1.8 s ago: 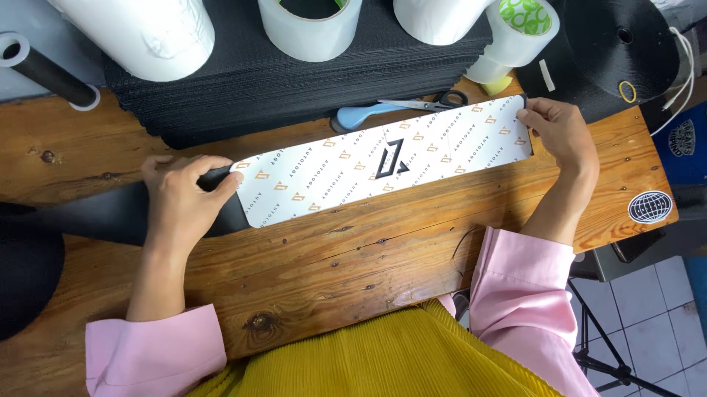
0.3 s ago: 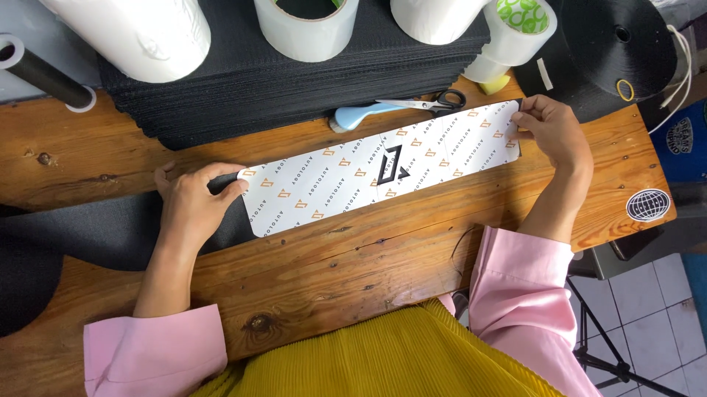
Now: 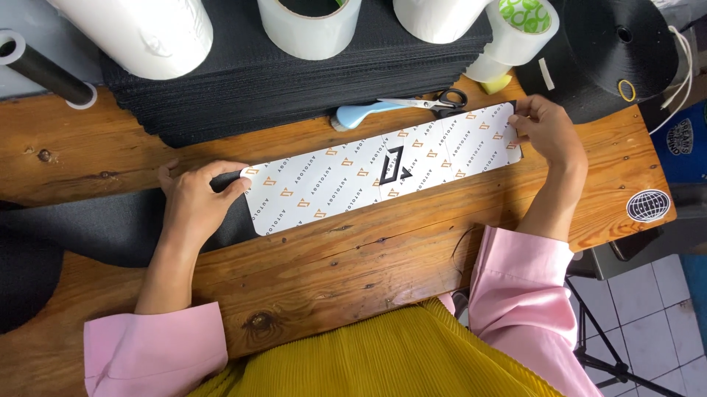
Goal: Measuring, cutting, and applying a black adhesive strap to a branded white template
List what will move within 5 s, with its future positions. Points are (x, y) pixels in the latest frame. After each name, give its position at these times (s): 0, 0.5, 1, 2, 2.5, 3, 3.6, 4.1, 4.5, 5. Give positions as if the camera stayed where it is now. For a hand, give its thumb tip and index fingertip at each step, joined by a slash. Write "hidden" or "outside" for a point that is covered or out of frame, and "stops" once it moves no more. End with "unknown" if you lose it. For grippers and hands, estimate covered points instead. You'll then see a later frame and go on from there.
white branded template card: (384, 168) (386, 169) (386, 170) (399, 169) (407, 167) (408, 168) (406, 168) (400, 165) stops
black adhesive strap: (116, 229) (117, 229) (119, 228) (136, 229) (151, 230) (149, 231) (148, 232) (139, 238) stops
left hand: (250, 181)/(246, 172) (250, 181)/(248, 172) (250, 180)/(248, 171) (263, 183)/(263, 174) (272, 185)/(270, 175) (274, 186)/(270, 177) (272, 188)/(268, 179) (265, 188)/(261, 176) (260, 191)/(252, 179) (259, 192)/(255, 177)
right hand: (512, 118)/(509, 114) (514, 121)/(506, 101) (514, 120)/(508, 106) (522, 119)/(527, 101) (530, 114)/(536, 102) (532, 116)/(524, 109) (537, 120)/(515, 113) (520, 110)/(523, 105) (516, 109)/(515, 102) (516, 108)/(517, 102)

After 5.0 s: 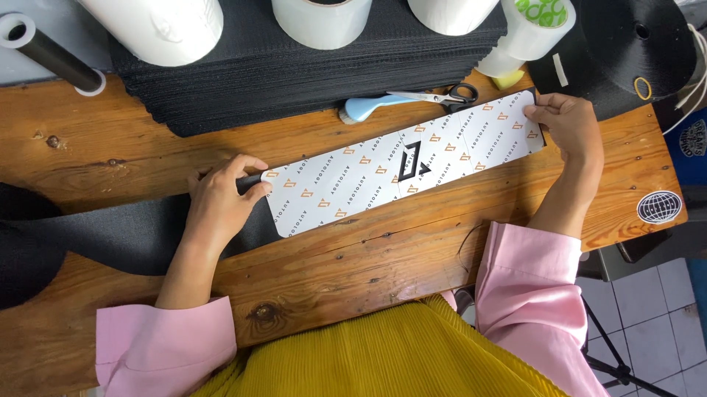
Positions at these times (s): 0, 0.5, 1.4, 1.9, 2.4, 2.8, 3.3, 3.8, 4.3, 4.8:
left hand: (266, 187)/(262, 172) (270, 186)/(266, 172) (269, 186)/(268, 174) (270, 185)/(267, 172) (256, 178)/(254, 168) (254, 177)/(253, 166) (259, 179)/(255, 166) (267, 181)/(265, 172) stops
right hand: (526, 108)/(527, 102) (526, 107)/(524, 103) (527, 105)/(524, 106) (526, 107)/(525, 109) (521, 117)/(519, 114) (518, 116)/(517, 115) (519, 115)/(518, 116) (525, 116)/(527, 116) stops

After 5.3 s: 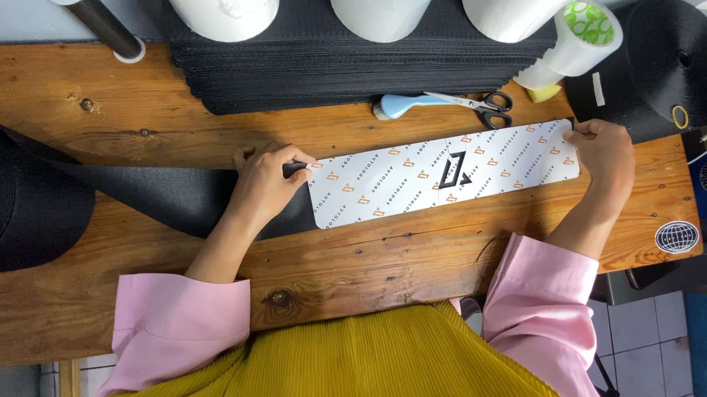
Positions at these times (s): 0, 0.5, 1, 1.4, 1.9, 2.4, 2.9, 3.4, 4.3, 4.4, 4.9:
clear tape roll with green core: (583, 37) (583, 37) (583, 37) (583, 37) (583, 37) (583, 37) (583, 37) (583, 37) (568, 108) (566, 119) (538, 155)
left hand: (308, 173)/(311, 167) (308, 172)/(316, 169) (318, 184)/(314, 171) (317, 181)/(315, 166) (324, 189)/(316, 171) stops
right hand: (567, 135)/(570, 131) (569, 136)/(572, 133) (568, 137)/(574, 129) (572, 137)/(562, 134) (572, 141)/(560, 134) (571, 139)/(561, 131) (590, 110)/(590, 100) (567, 68)/(591, 36) (582, 148)/(599, 126) (582, 160)/(598, 138) (574, 166)/(569, 155)

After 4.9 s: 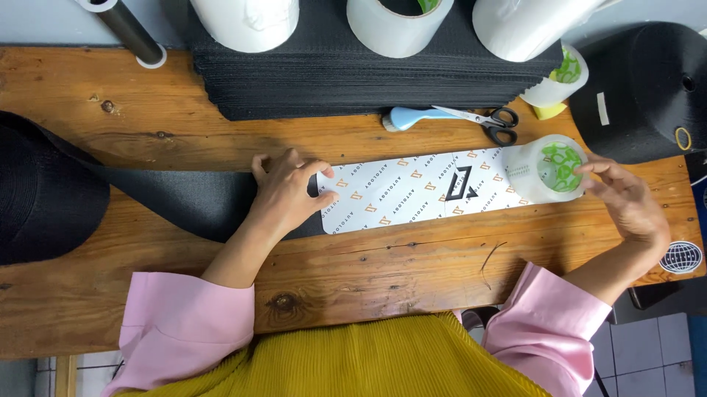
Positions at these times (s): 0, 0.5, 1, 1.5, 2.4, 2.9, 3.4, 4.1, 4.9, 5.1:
black adhesive strap: (207, 204) (209, 203) (212, 202) (212, 205) (213, 204) (214, 205) (226, 206) (222, 207) (215, 199) (215, 199)
black-handled scissors: (483, 120) (483, 120) (484, 121) (482, 121) (480, 132) (378, 190) (389, 178) stops
left hand: (335, 195)/(329, 179) (335, 196)/(330, 180) (337, 196)/(334, 176) (337, 196)/(334, 175) (337, 196)/(334, 176) (338, 198)/(333, 174) (348, 199)/(344, 178) (337, 192)/(336, 172) (335, 188)/(338, 172) (336, 187)/(334, 165)
right hand: (584, 181)/(579, 171) (578, 158)/(585, 148) (506, 140)/(496, 125) (513, 131)/(515, 108) (489, 155)/(489, 132) (371, 211)/(372, 196) (382, 202)/(384, 193) stops

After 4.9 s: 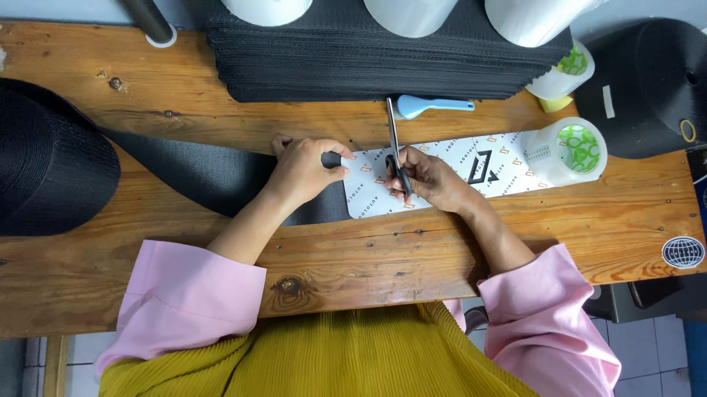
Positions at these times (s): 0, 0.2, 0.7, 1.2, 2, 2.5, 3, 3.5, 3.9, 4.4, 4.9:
black-handled scissors: (397, 161) (396, 161) (396, 160) (399, 161) (402, 159) (375, 139) (374, 142) (374, 151) (386, 193) (393, 144) (395, 149)
right hand: (392, 185)/(391, 177) (392, 185)/(391, 176) (392, 186)/(391, 176) (393, 185)/(394, 176) (396, 183)/(395, 173) (362, 167)/(354, 159) (364, 173)/(355, 167) (367, 179)/(358, 174) (389, 217)/(376, 219) (386, 174)/(375, 170) (388, 177)/(381, 175)

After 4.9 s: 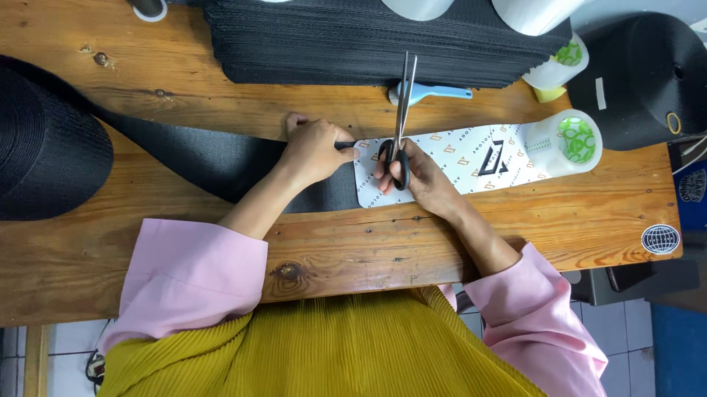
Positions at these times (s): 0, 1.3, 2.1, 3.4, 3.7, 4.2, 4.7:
white branded template card: (477, 161) (457, 155) (459, 158) (427, 160) (418, 161) (421, 161) (425, 161)
black adhesive strap: (226, 168) (187, 159) (185, 166) (153, 165) (147, 169) (155, 171) (157, 173)
black-handled scissors: (399, 135) (372, 136) (374, 137) (361, 132) stops
left hand: (355, 152)/(354, 148) (330, 139)/(323, 135) (330, 145)/(324, 136) (297, 142)/(289, 130) (290, 144)/(282, 133) stops
right hand: (390, 162)/(382, 160) (366, 167)/(367, 156) (386, 160)/(393, 141) (396, 163)/(408, 138) (596, 132)/(595, 116) (554, 151)/(552, 151) (561, 151)/(555, 154)

